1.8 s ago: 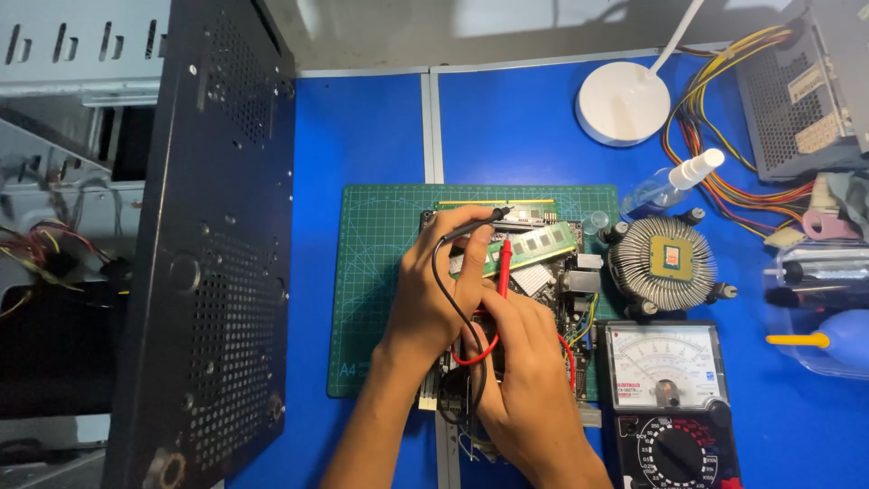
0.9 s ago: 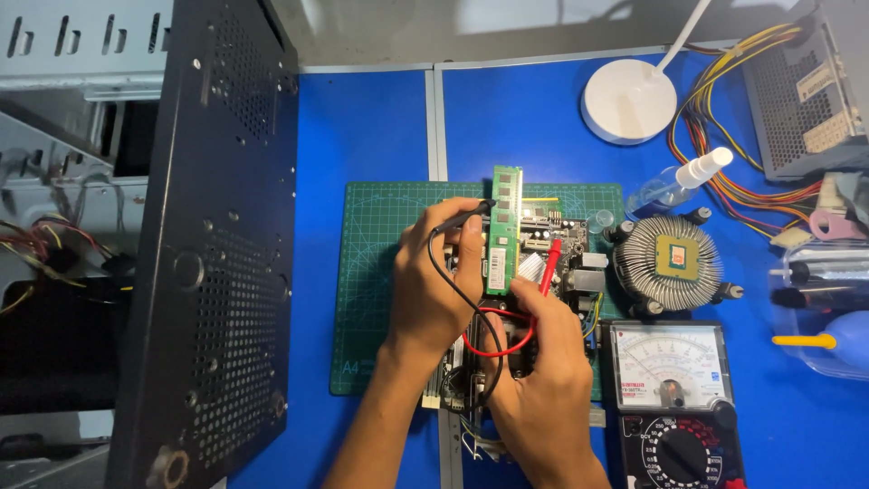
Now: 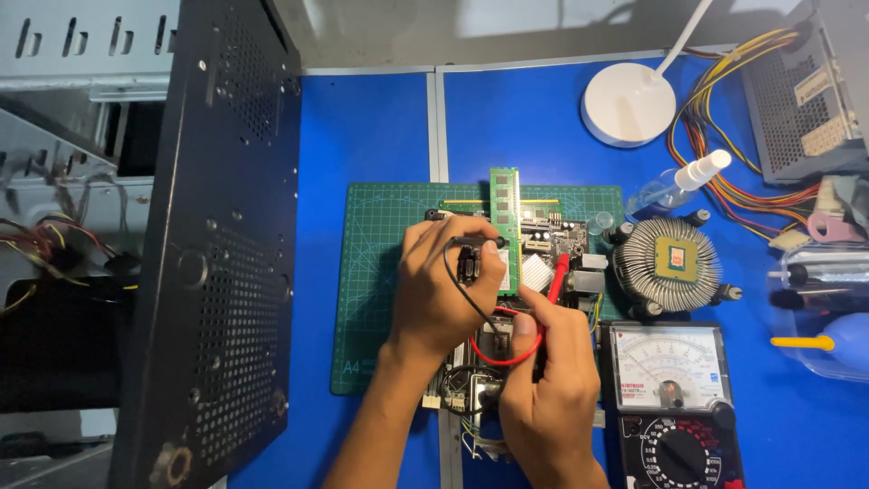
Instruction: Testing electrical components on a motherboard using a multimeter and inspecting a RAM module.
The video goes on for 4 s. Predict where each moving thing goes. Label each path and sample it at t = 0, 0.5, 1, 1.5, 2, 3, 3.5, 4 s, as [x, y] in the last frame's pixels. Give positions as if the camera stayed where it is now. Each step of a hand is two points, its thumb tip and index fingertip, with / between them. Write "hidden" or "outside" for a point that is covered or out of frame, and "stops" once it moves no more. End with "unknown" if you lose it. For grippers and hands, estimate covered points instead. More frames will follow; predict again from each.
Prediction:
red multimeter probe: [558, 278] [528, 290] stops
right hand: [528, 323]/[523, 291] [532, 333]/[516, 324] [543, 330]/[519, 330] [549, 329]/[523, 327] [549, 326]/[523, 326] stops

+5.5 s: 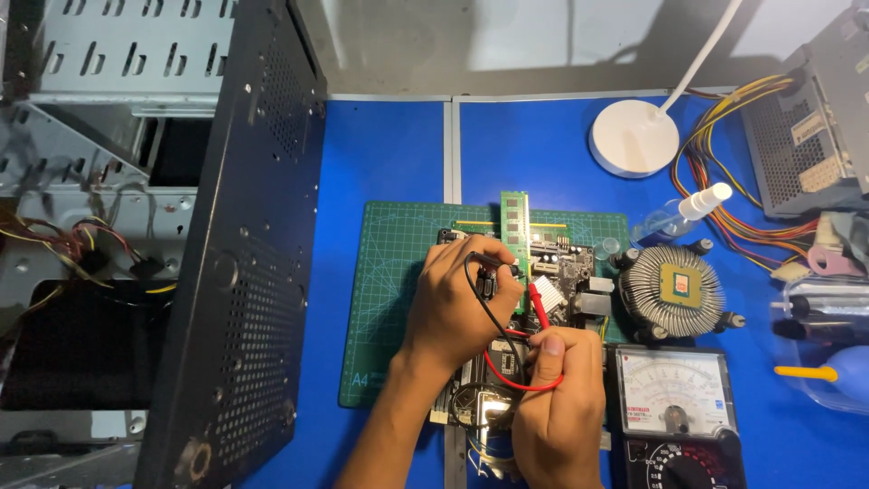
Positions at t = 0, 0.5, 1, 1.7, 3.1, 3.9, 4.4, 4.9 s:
right hand: [559, 342]/[532, 345] [558, 343]/[532, 347] [560, 342]/[532, 341] [543, 343]/[540, 310] stops

